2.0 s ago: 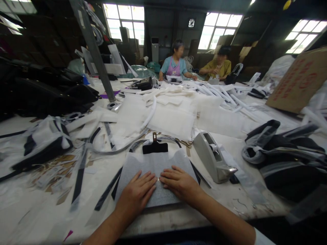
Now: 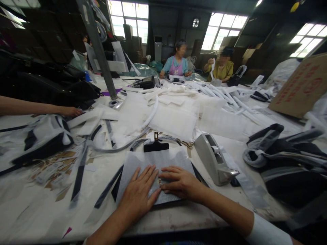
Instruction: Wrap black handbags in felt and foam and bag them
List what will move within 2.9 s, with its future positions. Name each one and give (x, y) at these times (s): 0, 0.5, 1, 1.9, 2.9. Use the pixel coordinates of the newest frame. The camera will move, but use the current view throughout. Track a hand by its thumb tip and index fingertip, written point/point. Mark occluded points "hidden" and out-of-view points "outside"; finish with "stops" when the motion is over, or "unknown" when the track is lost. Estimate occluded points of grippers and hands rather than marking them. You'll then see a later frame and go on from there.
thin grey-white felt sheet: (157, 178) (157, 177) (157, 177) (158, 168) (157, 168)
left hand: (158, 189)/(160, 171) (159, 190)/(161, 171) (158, 189)/(157, 169) (148, 171)/(150, 161) (149, 157)/(150, 155)
right hand: (166, 193)/(161, 188) (174, 168)/(171, 170) (167, 189)/(162, 173) (172, 165)/(168, 158) (168, 159)/(165, 159)

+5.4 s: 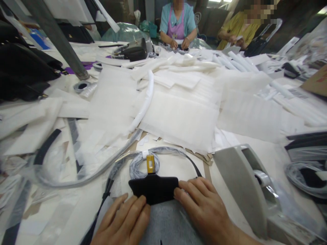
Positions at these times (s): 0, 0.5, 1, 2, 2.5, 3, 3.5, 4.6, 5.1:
black handbag: (158, 225) (159, 232) (159, 232) (159, 227) (159, 232) (159, 242) (158, 243) (160, 233) (157, 229)
thin grey-white felt sheet: (161, 233) outside outside stops
left hand: (136, 224)/(146, 210) outside/(150, 227) outside/(154, 230) outside/(160, 243) outside/(158, 242) outside outside outside unknown
right hand: (180, 196)/(174, 193) outside/(173, 205) outside/(171, 214) (166, 216)/(162, 189) (159, 211)/(151, 203) outside outside outside unknown

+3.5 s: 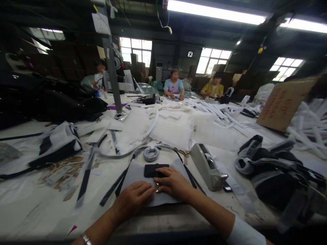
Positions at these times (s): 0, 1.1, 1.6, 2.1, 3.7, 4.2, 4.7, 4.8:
white rectangular foam pad: (170, 114) (170, 114) (170, 114) (170, 114) (170, 114) (170, 112) (157, 159) (159, 177)
right hand: (158, 191)/(154, 180) (159, 185)/(158, 186) unknown

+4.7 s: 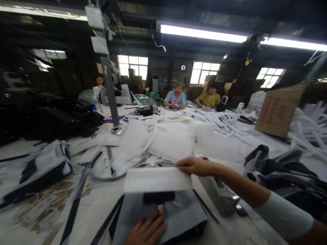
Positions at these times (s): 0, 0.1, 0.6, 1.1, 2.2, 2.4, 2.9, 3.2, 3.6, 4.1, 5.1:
white rectangular foam pad: (158, 180) (161, 205) (152, 205) (157, 216) (161, 219) (163, 219) (161, 217) (161, 217) (160, 216) (159, 216) (162, 218)
left hand: (160, 243)/(167, 227) (160, 243)/(167, 225) (161, 243)/(168, 225) outside/(166, 230) outside outside/(171, 227) (162, 238)/(168, 216) (161, 238)/(166, 217) (160, 235)/(164, 217) (157, 227)/(162, 216) unknown
right hand: (179, 166)/(174, 167) (181, 184)/(173, 185) (168, 216)/(159, 199) (173, 229)/(164, 213) (177, 234)/(164, 228) (177, 236)/(163, 226) (178, 232)/(176, 204) (179, 232)/(181, 201) (178, 233)/(172, 208) (179, 230)/(173, 206) (167, 175)/(163, 175)

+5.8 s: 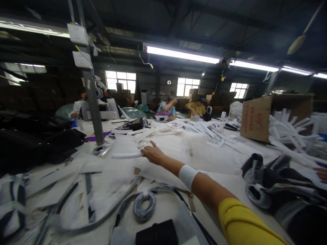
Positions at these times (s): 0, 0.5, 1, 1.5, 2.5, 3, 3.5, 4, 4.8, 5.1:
black handbag: (157, 238) (157, 238) outside outside outside outside outside outside outside outside
thin grey-white felt sheet: (179, 228) (179, 228) outside outside outside outside outside outside outside outside
white rectangular foam pad: (188, 242) (188, 242) outside outside outside outside outside outside outside outside
white foam tube: (135, 155) (198, 217) outside outside hidden hidden hidden hidden hidden hidden
right hand: (144, 155)/(143, 154) outside/(214, 223) outside outside outside outside outside outside outside outside

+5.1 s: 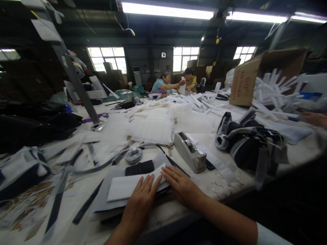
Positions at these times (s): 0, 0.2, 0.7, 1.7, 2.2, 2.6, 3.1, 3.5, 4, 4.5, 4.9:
black handbag: (137, 186) (137, 186) (136, 187) (127, 186) (134, 181) (129, 181) (122, 181) (117, 181) (117, 182) (120, 184) (126, 184)
thin grey-white felt sheet: (137, 184) (137, 184) (136, 184) (125, 183) (132, 179) (125, 179) (117, 179) (113, 179) (113, 180) (116, 180) (123, 180)
white rectangular foam pad: (138, 184) (139, 184) (137, 185) (121, 186) (128, 183) (121, 183) (112, 184) (109, 183) (109, 183) (113, 181) (122, 181)
white foam tube: hidden hidden hidden (162, 178) (165, 179) (157, 172) (147, 163) (147, 164) (148, 166) (153, 169) (161, 171)
translucent plastic strip: (218, 163) (218, 163) (218, 163) (218, 163) (213, 156) (219, 149) (179, 189) (169, 201) (168, 194) (163, 200) (160, 201)
left hand: (150, 192)/(160, 178) (150, 191)/(164, 179) (151, 192)/(162, 180) (136, 192)/(146, 176) (137, 191)/(148, 180) unknown
right hand: (171, 185)/(163, 173) (185, 184)/(183, 169) (173, 186)/(168, 183) (199, 170)/(196, 174) (215, 158)/(218, 158) (220, 138)/(216, 142) (171, 185)/(171, 167) (166, 205)/(163, 190) (159, 179)/(156, 174) (172, 199)/(168, 182) (172, 201)/(167, 200)

